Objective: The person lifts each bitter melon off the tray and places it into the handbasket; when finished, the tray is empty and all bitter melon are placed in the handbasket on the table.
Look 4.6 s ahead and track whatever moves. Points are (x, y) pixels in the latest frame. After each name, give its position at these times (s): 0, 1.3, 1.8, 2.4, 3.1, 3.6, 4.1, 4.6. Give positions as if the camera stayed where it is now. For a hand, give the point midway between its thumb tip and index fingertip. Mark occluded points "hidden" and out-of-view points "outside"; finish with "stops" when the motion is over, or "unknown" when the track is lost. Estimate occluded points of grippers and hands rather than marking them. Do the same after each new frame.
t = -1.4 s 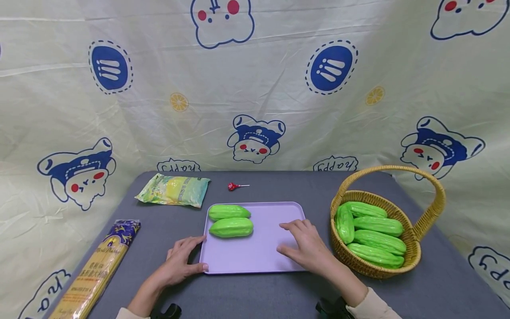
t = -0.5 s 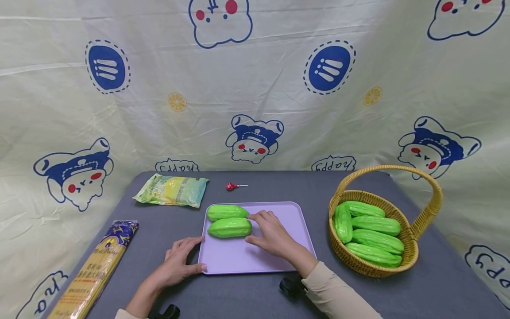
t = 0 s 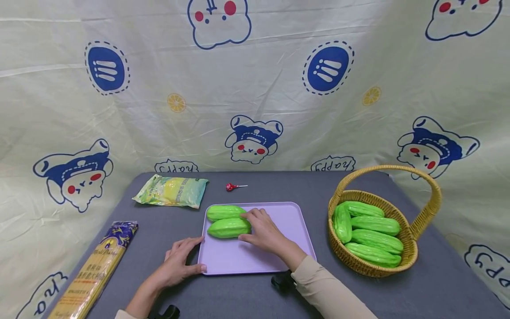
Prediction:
green bitter melon: (229, 228) (233, 229) (243, 225) (272, 225) (318, 221) (350, 217) (365, 214) (368, 205)
right hand: (249, 225) (251, 226) (262, 224) (291, 224) (337, 221) (367, 218) (384, 213) (385, 203)

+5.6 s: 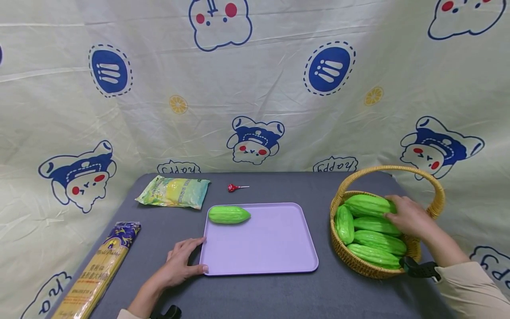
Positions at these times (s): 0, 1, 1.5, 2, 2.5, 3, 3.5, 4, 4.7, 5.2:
right hand: (390, 204) (381, 203) (383, 204) (384, 206) (384, 204) (378, 207) (358, 219) (327, 230) (286, 232) (264, 226)

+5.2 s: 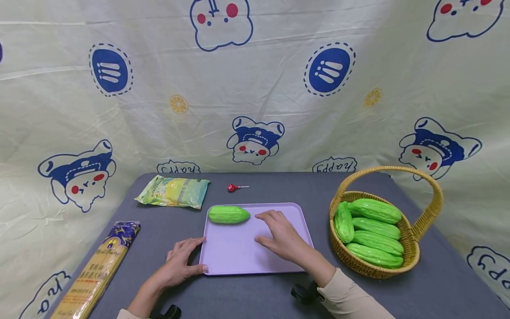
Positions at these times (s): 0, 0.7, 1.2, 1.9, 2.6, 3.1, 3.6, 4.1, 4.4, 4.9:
green bitter melon: (229, 214) (229, 214) (229, 214) (229, 214) (229, 214) (229, 215) (230, 214) (244, 209) (257, 208) (285, 210)
right hand: (264, 226) (253, 216) (247, 214) (244, 212) (242, 213) (243, 212) (245, 211) (259, 209) (271, 208) (299, 210)

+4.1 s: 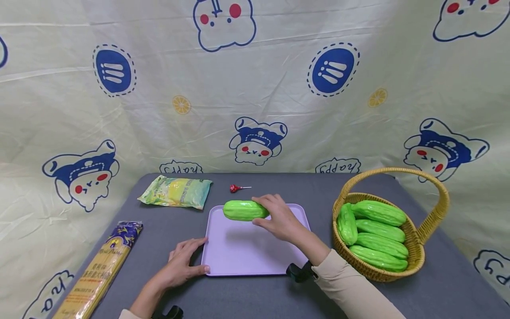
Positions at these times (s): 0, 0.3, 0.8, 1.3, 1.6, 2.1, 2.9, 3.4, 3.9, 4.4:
green bitter melon: (246, 210) (259, 209) (288, 211) (322, 218) (339, 222) (364, 222) (382, 226) stops
right hand: (261, 210) (273, 209) (302, 211) (335, 218) (352, 222) (376, 223) (394, 227) stops

